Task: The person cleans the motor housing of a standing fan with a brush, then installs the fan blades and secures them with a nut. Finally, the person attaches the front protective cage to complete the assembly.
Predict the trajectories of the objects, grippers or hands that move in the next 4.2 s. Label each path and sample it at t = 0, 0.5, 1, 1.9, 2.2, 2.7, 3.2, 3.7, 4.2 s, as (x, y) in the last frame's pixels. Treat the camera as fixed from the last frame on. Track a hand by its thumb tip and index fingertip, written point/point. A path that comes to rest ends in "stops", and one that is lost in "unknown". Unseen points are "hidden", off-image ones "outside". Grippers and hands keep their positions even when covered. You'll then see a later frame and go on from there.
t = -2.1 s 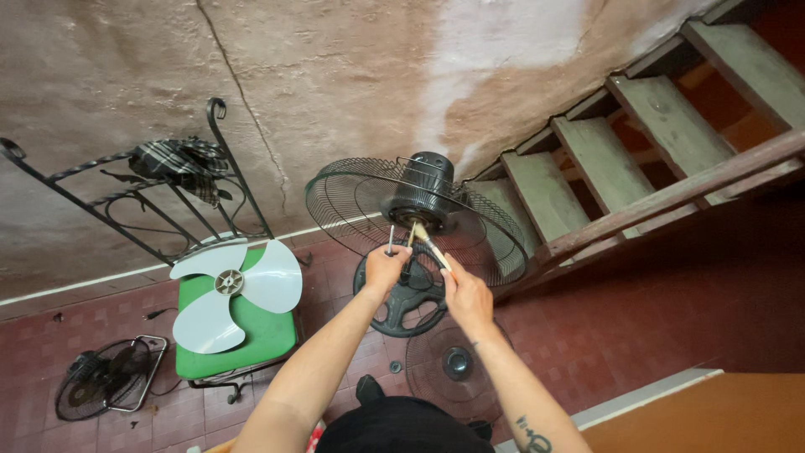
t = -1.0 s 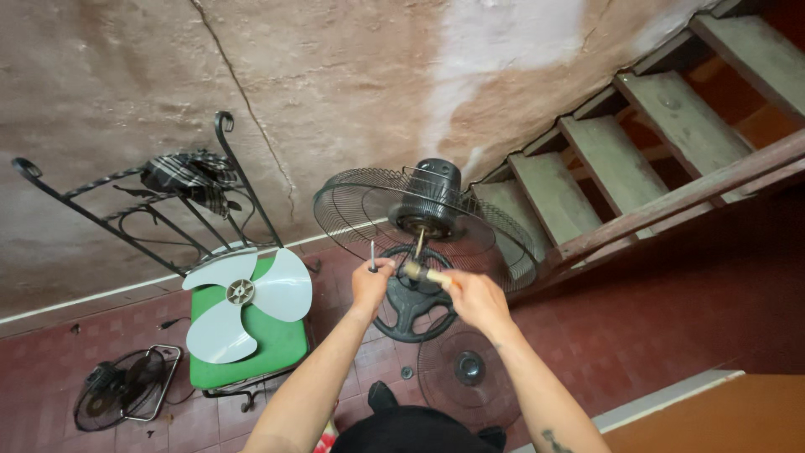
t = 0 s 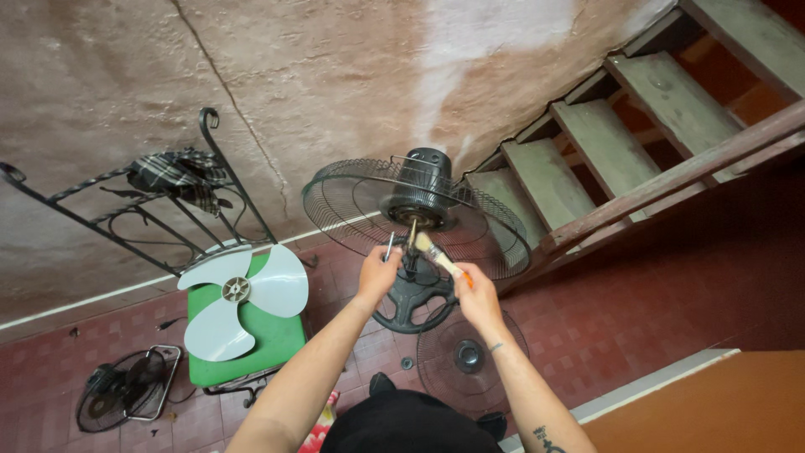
wooden-handled paintbrush: (443, 259) (455, 259) (516, 177) (447, 169) (448, 167) (444, 166) (443, 168) (440, 172) (437, 173)
black-handled screwdriver: (387, 250) (405, 242) (407, 236) (412, 236) (415, 237) (414, 238) (414, 237) (415, 228) (412, 224)
left hand: (399, 252)/(397, 253) (411, 245)/(408, 236) (412, 239)/(406, 236) (417, 241)/(411, 235) (419, 241)/(412, 233) (418, 240)/(411, 234) (418, 240)/(411, 234) (419, 235)/(409, 238) (417, 230)/(405, 241)
right hand: (456, 272)/(452, 268) (461, 283)/(458, 271) (511, 208)/(526, 181) (451, 201)/(466, 175) (451, 201)/(467, 177) (449, 200)/(463, 178) (448, 200)/(460, 180) (446, 210)/(466, 188) (452, 207)/(466, 189)

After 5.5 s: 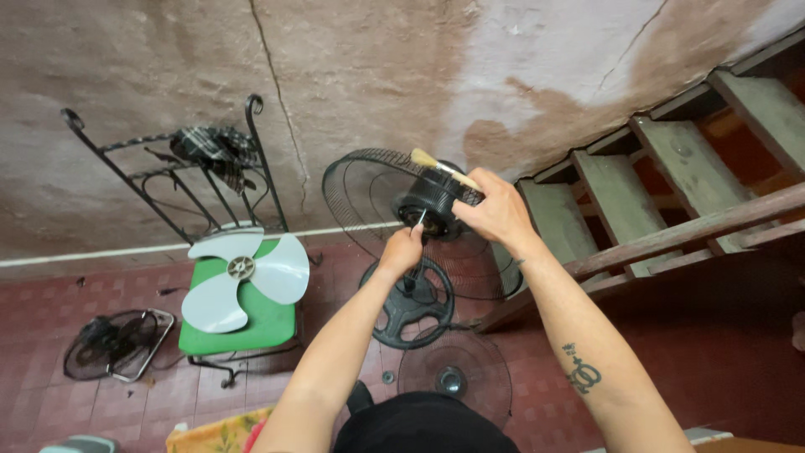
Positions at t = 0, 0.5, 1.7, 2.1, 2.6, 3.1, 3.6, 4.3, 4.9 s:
wooden-handled paintbrush: (448, 171) (464, 168) (256, 337) (235, 330) (215, 336) (208, 351) (231, 323) (250, 304) (249, 308)
black-handled screwdriver: (418, 226) (419, 237) (261, 337) (250, 339) (233, 345) (227, 357) (237, 326) (257, 309) (257, 309)
white three-blade fan propeller: (240, 267) (240, 267) (240, 267) (240, 267) (240, 267) (255, 267) (292, 278) (314, 279) (274, 270)
black standing fan with rear cage: (433, 205) (447, 219) stops
left hand: (420, 223)/(419, 240) (416, 234)/(417, 254) (262, 336)/(270, 330) (241, 327)/(245, 321) (221, 334)/(223, 329) (215, 347)/(218, 343) (238, 324)/(239, 321) (254, 305)/(249, 304) (229, 305)/(216, 297)
right hand: (458, 203)/(467, 188) (457, 209)/(476, 178) (282, 349)/(274, 343) (281, 334)/(281, 329) (252, 313)/(265, 306) (255, 317)/(261, 316) (306, 332)/(307, 335) (322, 337)/(322, 340) (298, 332)/(300, 336)

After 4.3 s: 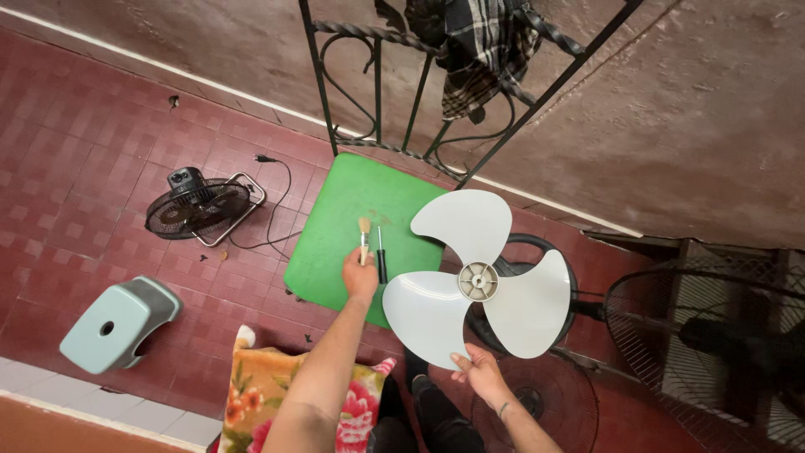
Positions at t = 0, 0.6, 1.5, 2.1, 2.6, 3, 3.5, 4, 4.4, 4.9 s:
white three-blade fan propeller: (477, 281) (462, 284) outside outside outside outside outside (723, 438) (734, 439) outside
left hand: (371, 254)/(364, 247) (371, 291)/(354, 267) outside outside outside outside outside/(714, 422) outside outside outside
right hand: (452, 355)/(447, 352) (456, 382)/(451, 380) outside outside outside outside outside (704, 449)/(715, 434) (719, 452)/(725, 446) outside

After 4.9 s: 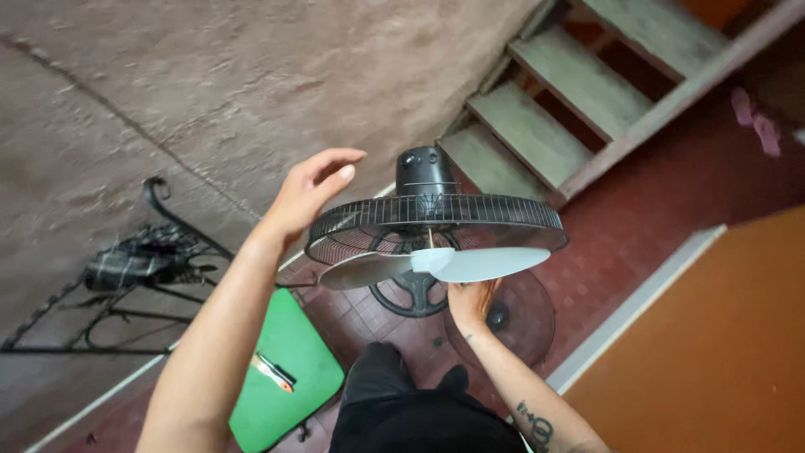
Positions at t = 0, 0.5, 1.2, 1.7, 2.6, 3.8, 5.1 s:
white three-blade fan propeller: (433, 262) (436, 262) (437, 267) (436, 268) (450, 303) (457, 324) (447, 309)
black standing fan with rear cage: (426, 195) (433, 199) (438, 206) (433, 211) (432, 212) (428, 210) (425, 208)
left hand: (352, 175)/(360, 159) (423, 196)/(434, 173) (431, 195)/(446, 151) (420, 193)/(439, 154) (421, 193)/(439, 152) (421, 190)/(434, 150) (417, 191)/(428, 153)
right hand: (450, 271)/(463, 262) (442, 278)/(460, 259) (421, 277)/(465, 267) (428, 277)/(449, 270) (452, 297)/(447, 290) (452, 331)/(444, 327) (448, 313)/(439, 309)

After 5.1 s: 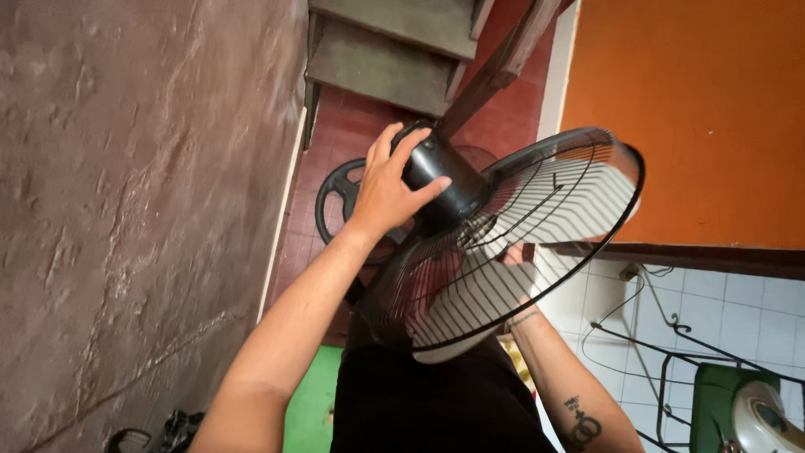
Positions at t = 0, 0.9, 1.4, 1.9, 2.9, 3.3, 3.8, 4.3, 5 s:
white three-blade fan propeller: (492, 243) (498, 236) (496, 226) (511, 248) (550, 259) (527, 247) (509, 243) (511, 247) (516, 253)
left hand: (443, 184)/(423, 130) (439, 187)/(418, 132) (412, 275)/(373, 206) (466, 299)/(479, 266) (444, 308)/(463, 269) (440, 303)/(456, 267) (455, 300)/(461, 268) (480, 312)/(472, 280) (487, 311)/(473, 278)
right hand: (495, 246)/(486, 248) (510, 236)/(499, 238) (495, 235)/(484, 238) (474, 236)/(474, 213) (523, 215)/(486, 212) (513, 214)/(484, 213) (504, 215)/(481, 215) (506, 219)/(483, 216) (497, 228)/(484, 227)

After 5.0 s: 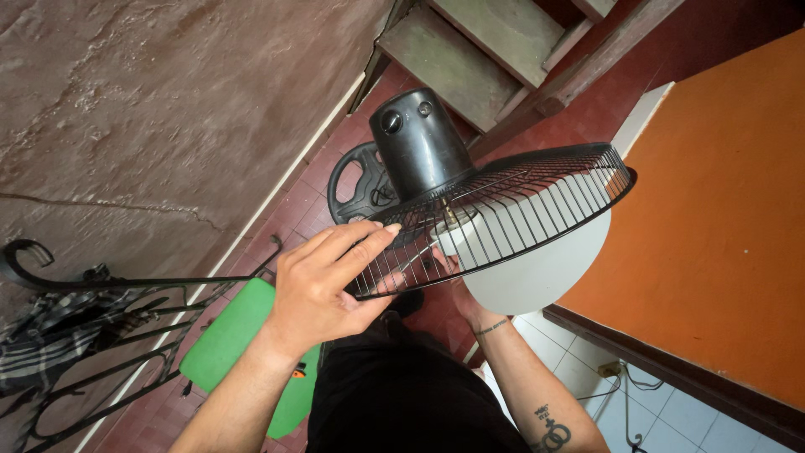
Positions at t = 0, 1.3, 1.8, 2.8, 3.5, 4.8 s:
white three-blade fan propeller: (455, 232) (450, 220) (455, 217) (480, 204) stops
black standing fan with rear cage: (424, 152) (431, 155) (433, 150) (446, 125) stops
left hand: (396, 278)/(394, 227) (430, 99)/(440, 74) (434, 97)/(444, 71) (465, 215)/(492, 146) (412, 239)/(410, 230) (420, 287)/(401, 284)
right hand: (468, 240)/(458, 233) (471, 263)/(466, 260) (468, 254)/(462, 253) (507, 219)/(501, 210) (516, 233)/(512, 226) (468, 254)/(464, 238)

